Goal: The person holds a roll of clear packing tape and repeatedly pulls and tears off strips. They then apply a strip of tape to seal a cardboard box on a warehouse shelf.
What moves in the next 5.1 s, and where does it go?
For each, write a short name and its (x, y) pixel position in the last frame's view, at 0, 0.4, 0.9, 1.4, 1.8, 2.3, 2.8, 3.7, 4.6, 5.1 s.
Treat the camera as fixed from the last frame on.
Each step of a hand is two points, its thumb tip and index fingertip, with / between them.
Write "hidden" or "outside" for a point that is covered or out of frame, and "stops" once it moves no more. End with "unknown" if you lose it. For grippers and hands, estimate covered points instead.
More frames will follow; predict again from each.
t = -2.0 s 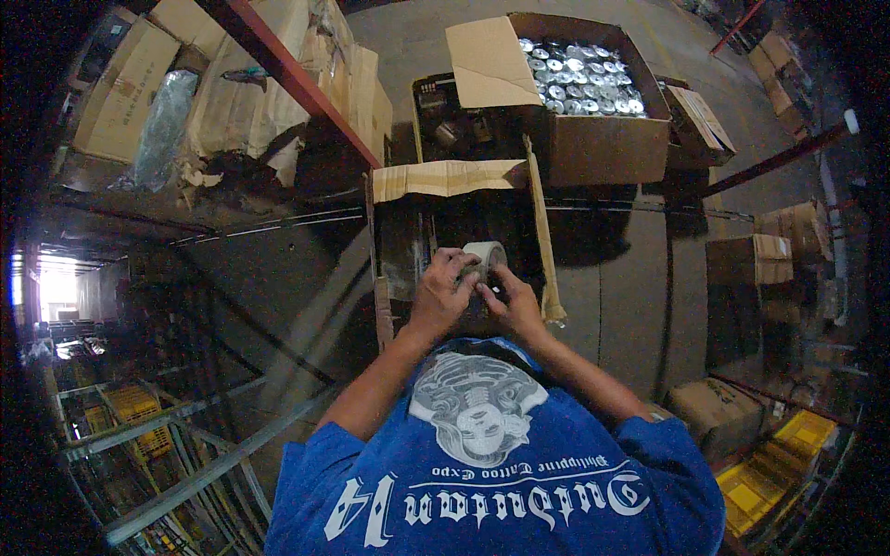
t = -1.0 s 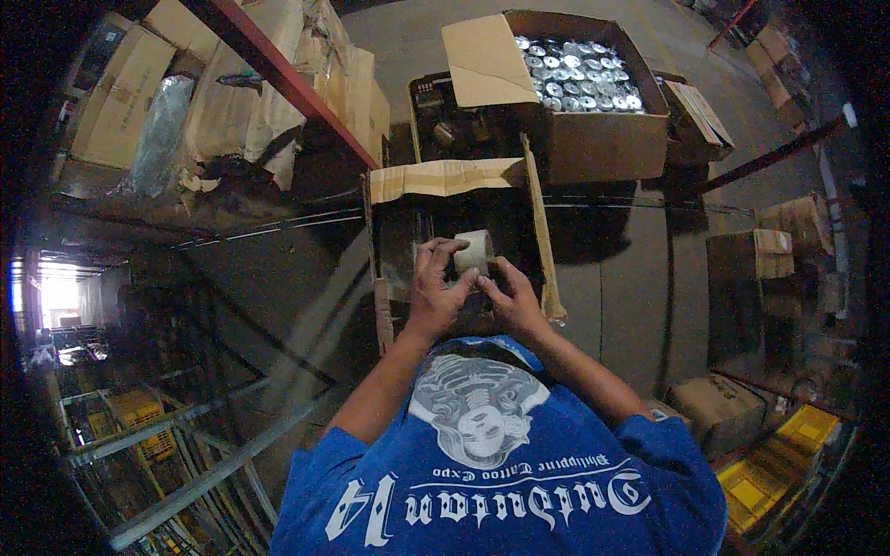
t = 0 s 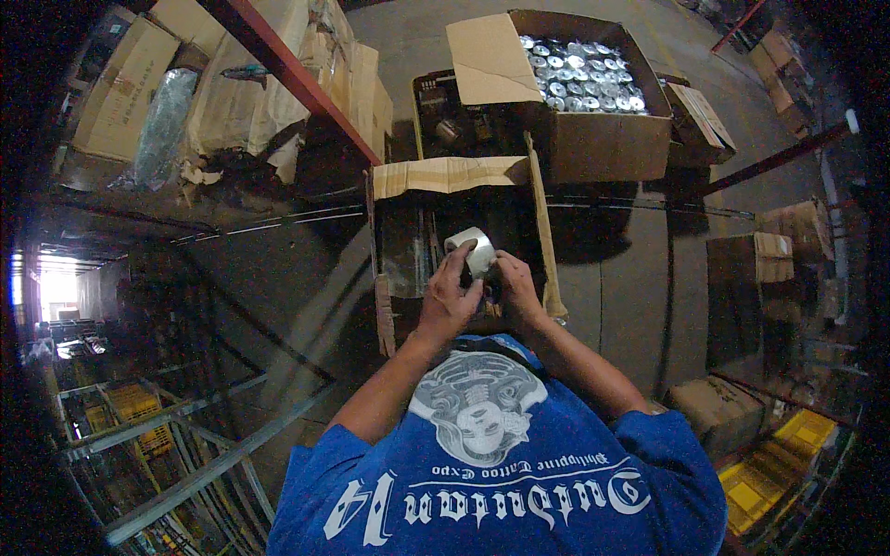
roll of clear packing tape: (473, 250) (471, 249) (472, 253) (484, 261) (483, 270) (476, 261) (478, 254) stops
left hand: (477, 282)/(471, 242) (476, 281)/(470, 242) (466, 276)/(465, 245) (465, 276)/(467, 262) (465, 288)/(466, 273) (468, 283)/(453, 240) (474, 281)/(456, 238) stops
right hand: (492, 262)/(484, 263) (495, 262)/(483, 264) (486, 274)/(481, 263) (478, 281)/(483, 262) (475, 295)/(479, 275) (492, 269)/(487, 269) (494, 266)/(486, 264) (498, 269)/(489, 263) (496, 271)/(489, 264) (489, 273)/(489, 257)

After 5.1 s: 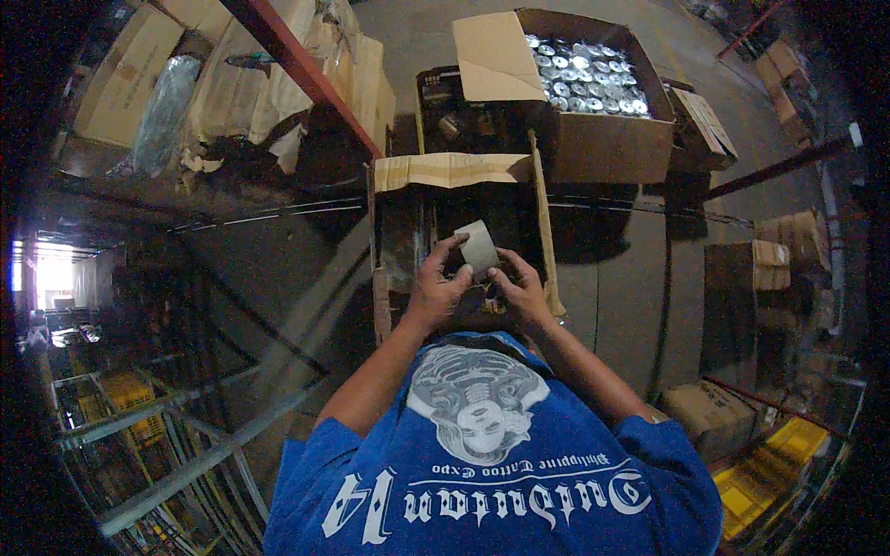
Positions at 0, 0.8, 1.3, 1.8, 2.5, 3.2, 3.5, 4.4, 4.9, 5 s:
roll of clear packing tape: (477, 246) (486, 253) (488, 252) (485, 258) (483, 261) (491, 246) (497, 252) (485, 241) stops
left hand: (470, 270)/(466, 234) (472, 275)/(471, 261) (471, 278)/(469, 257) (471, 267)/(471, 254) (474, 263)/(471, 244) (481, 266)/(482, 247) (481, 274)/(489, 255) (480, 260)/(476, 229) stops

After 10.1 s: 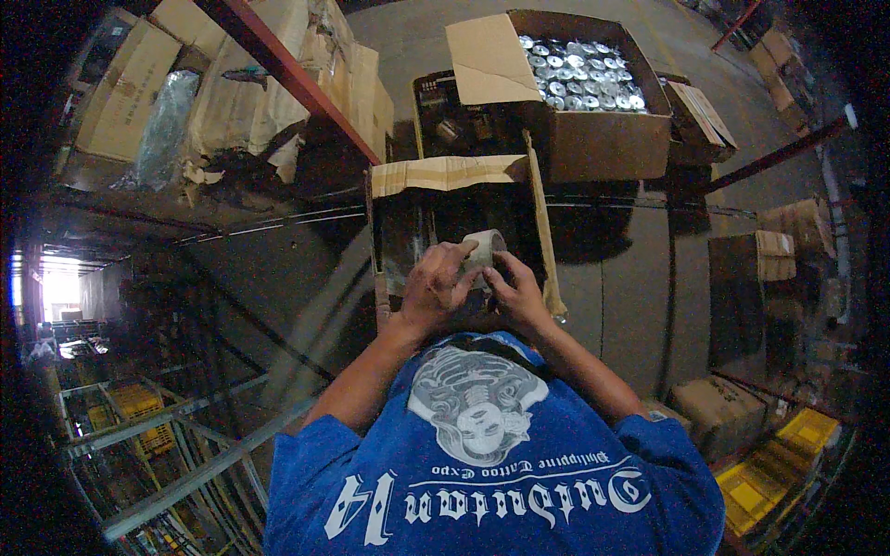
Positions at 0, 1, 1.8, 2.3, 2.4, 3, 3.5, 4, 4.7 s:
left hand: (470, 270)/(471, 249) (476, 275)/(473, 261) (481, 271)/(472, 231) (481, 269)/(475, 230) (482, 268)/(476, 230) (476, 264)/(470, 231) (473, 267)/(473, 251) (477, 268)/(472, 249) (477, 248)/(472, 238)
right hand: (484, 271)/(489, 255) (485, 285)/(488, 260) (500, 255)/(490, 256) (500, 258)/(494, 253) (501, 257)/(494, 253) (497, 267)/(492, 249) (486, 271)/(489, 255) (488, 273)/(491, 257) (507, 271)/(511, 238)

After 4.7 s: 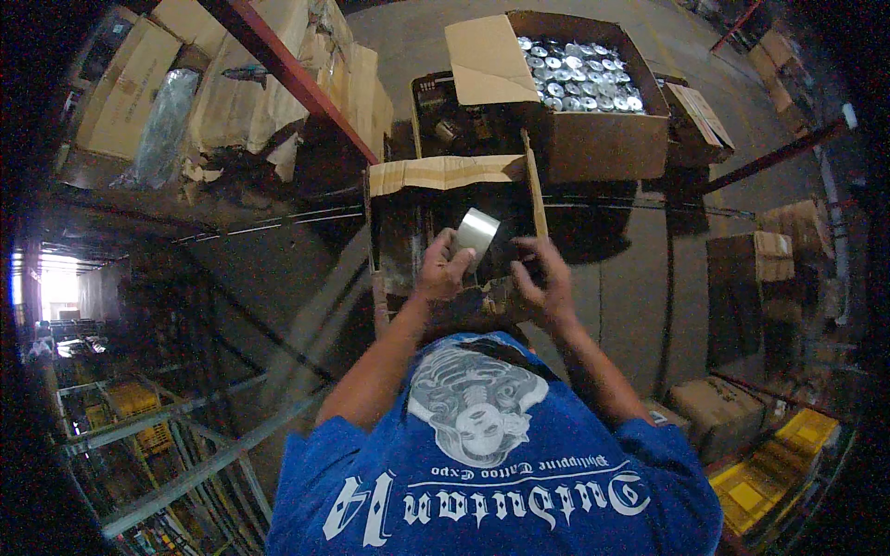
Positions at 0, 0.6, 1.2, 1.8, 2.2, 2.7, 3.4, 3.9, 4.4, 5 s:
roll of clear packing tape: (476, 236) (485, 264) (484, 265) (480, 266) (480, 267) (481, 266) (480, 269) (482, 270) (494, 248) (493, 240)
left hand: (476, 248)/(471, 238) (481, 281)/(481, 260) (483, 285)/(482, 260) (485, 287)/(481, 264) (484, 290)/(483, 267) (480, 287)/(478, 261) (479, 290)/(479, 265) (479, 288)/(481, 269) (476, 274)/(466, 265) (476, 265)/(469, 264)
right hand: (506, 271)/(511, 238) (495, 258)/(485, 232) (491, 272)/(484, 235) (488, 278)/(483, 236) (485, 278)/(480, 236) (491, 275)/(483, 237) (491, 277)/(483, 239) (486, 278)/(484, 238) (514, 247)/(510, 217) (498, 255)/(511, 216)

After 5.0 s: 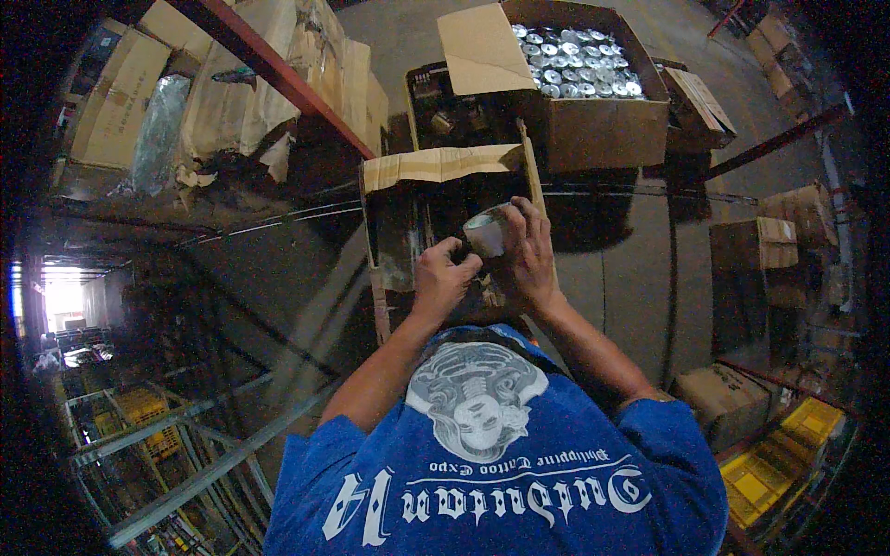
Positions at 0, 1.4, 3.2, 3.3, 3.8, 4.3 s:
roll of clear packing tape: (491, 232) (485, 253) (486, 285) (486, 284) (493, 288) (493, 270)
left hand: (474, 258)/(468, 257) (491, 275)/(476, 250) (473, 279)/(471, 270) (471, 276)/(469, 268) (450, 263)/(448, 252) (452, 262)/(453, 244)
right hand: (496, 247)/(508, 207) (493, 255)/(491, 233) (498, 276)/(482, 257) (498, 277)/(482, 257) (491, 276)/(478, 265) (496, 258)/(489, 243)

